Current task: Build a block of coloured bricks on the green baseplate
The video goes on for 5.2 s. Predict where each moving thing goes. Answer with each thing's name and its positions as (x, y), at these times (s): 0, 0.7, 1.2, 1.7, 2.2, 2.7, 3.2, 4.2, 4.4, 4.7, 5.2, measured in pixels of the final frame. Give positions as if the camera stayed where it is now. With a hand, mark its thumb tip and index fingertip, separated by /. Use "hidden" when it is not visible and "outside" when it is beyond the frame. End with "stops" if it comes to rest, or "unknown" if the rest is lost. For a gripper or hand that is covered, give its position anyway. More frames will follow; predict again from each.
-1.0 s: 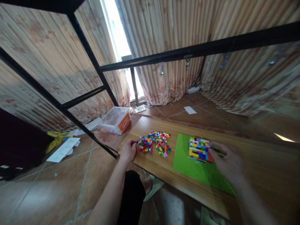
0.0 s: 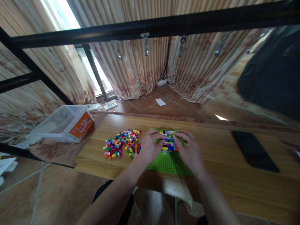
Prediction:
small orange brick: hidden hidden hidden hidden hidden hidden hidden (144, 128) (156, 132) (161, 131) (164, 133)
small yellow brick: hidden hidden hidden hidden hidden hidden hidden (143, 131) (154, 134) hidden hidden
small blue brick: hidden hidden hidden hidden hidden hidden hidden (141, 133) (152, 136) (156, 131) hidden
left hand: (164, 140)/(167, 139) (167, 139)/(169, 139) (166, 140)/(167, 138) (166, 140)/(162, 133) (162, 137)/(160, 133) (123, 131)/(127, 130) (117, 140)/(118, 138) (140, 132)/(142, 132) (153, 133)/(155, 133) (161, 133)/(161, 131) (164, 135)/(164, 136)

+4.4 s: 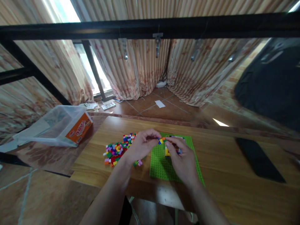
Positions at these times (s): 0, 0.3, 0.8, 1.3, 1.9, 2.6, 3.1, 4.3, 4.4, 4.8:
small orange brick: (164, 139) (169, 138) (172, 141) (165, 137) (162, 137) (164, 141) (163, 142) hidden hidden hidden
small blue brick: (159, 143) (164, 138) hidden hidden hidden hidden hidden hidden hidden hidden
left hand: (160, 141)/(162, 140) (169, 141)/(168, 138) (173, 143)/(172, 143) (166, 139)/(166, 140) (161, 137)/(162, 140) (162, 142)/(163, 144) (161, 143)/(164, 145) (163, 145)/(166, 144) (161, 146)/(165, 145) (162, 149)/(169, 146)
right hand: (167, 143)/(164, 140) (171, 141)/(168, 140) (173, 144)/(170, 143) (175, 144)/(173, 143) (170, 144)/(169, 144) (170, 143)/(168, 144) (173, 143)/(170, 142) (172, 142)/(169, 141) (172, 143)/(169, 141) (168, 144)/(166, 143)

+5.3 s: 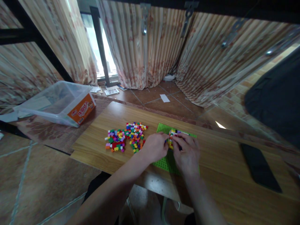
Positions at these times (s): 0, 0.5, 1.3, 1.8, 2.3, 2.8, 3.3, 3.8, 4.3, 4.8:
small blue brick: hidden (164, 140) (170, 136) hidden hidden hidden hidden hidden hidden hidden
left hand: (166, 143)/(170, 143) (165, 142)/(171, 140) (172, 141)/(176, 133) (171, 142)/(174, 137) (163, 138)/(168, 139) (164, 141)/(172, 142) (165, 142)/(173, 142) (165, 141)/(173, 142) (164, 143)/(172, 145) (165, 144)/(171, 147)
right hand: (174, 140)/(171, 138) (174, 141)/(170, 137) (176, 141)/(172, 138) (177, 141)/(173, 138) (177, 142)/(175, 141) (175, 141)/(173, 141) (173, 141)/(173, 144) (172, 142)/(173, 144) (174, 143)/(171, 139) (173, 144)/(170, 140)

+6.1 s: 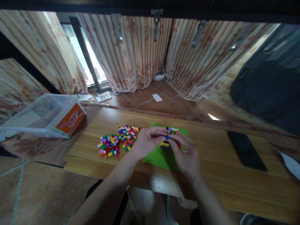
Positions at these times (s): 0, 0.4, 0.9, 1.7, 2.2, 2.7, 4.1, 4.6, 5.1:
small pink brick: hidden hidden hidden hidden (134, 156) (134, 156) (166, 133) (166, 132) hidden
left hand: (165, 139)/(168, 131) (158, 138)/(163, 136) (160, 138)/(165, 137) (165, 138)/(164, 134) (144, 119)/(146, 124) (129, 116)/(131, 116) (160, 138)/(164, 138) (160, 139)/(163, 139) (161, 139)/(167, 138)
right hand: (170, 139)/(167, 137) (169, 140)/(169, 141) (164, 142)/(165, 143) (166, 143)/(165, 143) (167, 145)/(165, 144) (136, 157)/(133, 155) (171, 139)/(165, 136) (169, 139)/(165, 129) (169, 138)/(167, 130)

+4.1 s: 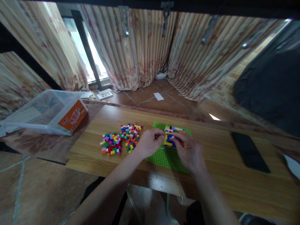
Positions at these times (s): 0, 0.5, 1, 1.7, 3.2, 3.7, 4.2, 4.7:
left hand: (163, 137)/(167, 137) (163, 138)/(167, 139) (165, 139)/(171, 137) (167, 143)/(169, 139) (138, 122)/(143, 117) (148, 128)/(154, 126) (158, 137)/(163, 136) (160, 138)/(164, 137)
right hand: (175, 138)/(169, 135) (172, 138)/(168, 128) (173, 137)/(171, 129) (174, 138)/(171, 129) (139, 151)/(137, 153) (171, 139)/(169, 137) (172, 138)/(170, 137) (173, 139)/(171, 136)

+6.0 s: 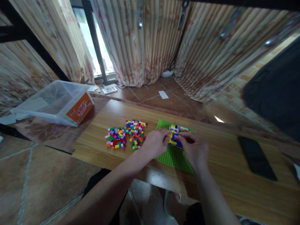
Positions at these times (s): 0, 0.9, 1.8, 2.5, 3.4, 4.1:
small purple brick: hidden hidden (157, 142) (177, 137) stops
left hand: (167, 137)/(173, 135) (143, 117)/(148, 114) (145, 120)/(150, 117) (150, 121)/(154, 119) (165, 132)/(168, 133) (174, 135)/(172, 135)
right hand: (179, 135)/(178, 135) (148, 144)/(145, 141) (158, 143)/(154, 142) (181, 139)/(179, 138) (176, 137)/(176, 136) (176, 137)/(176, 138)

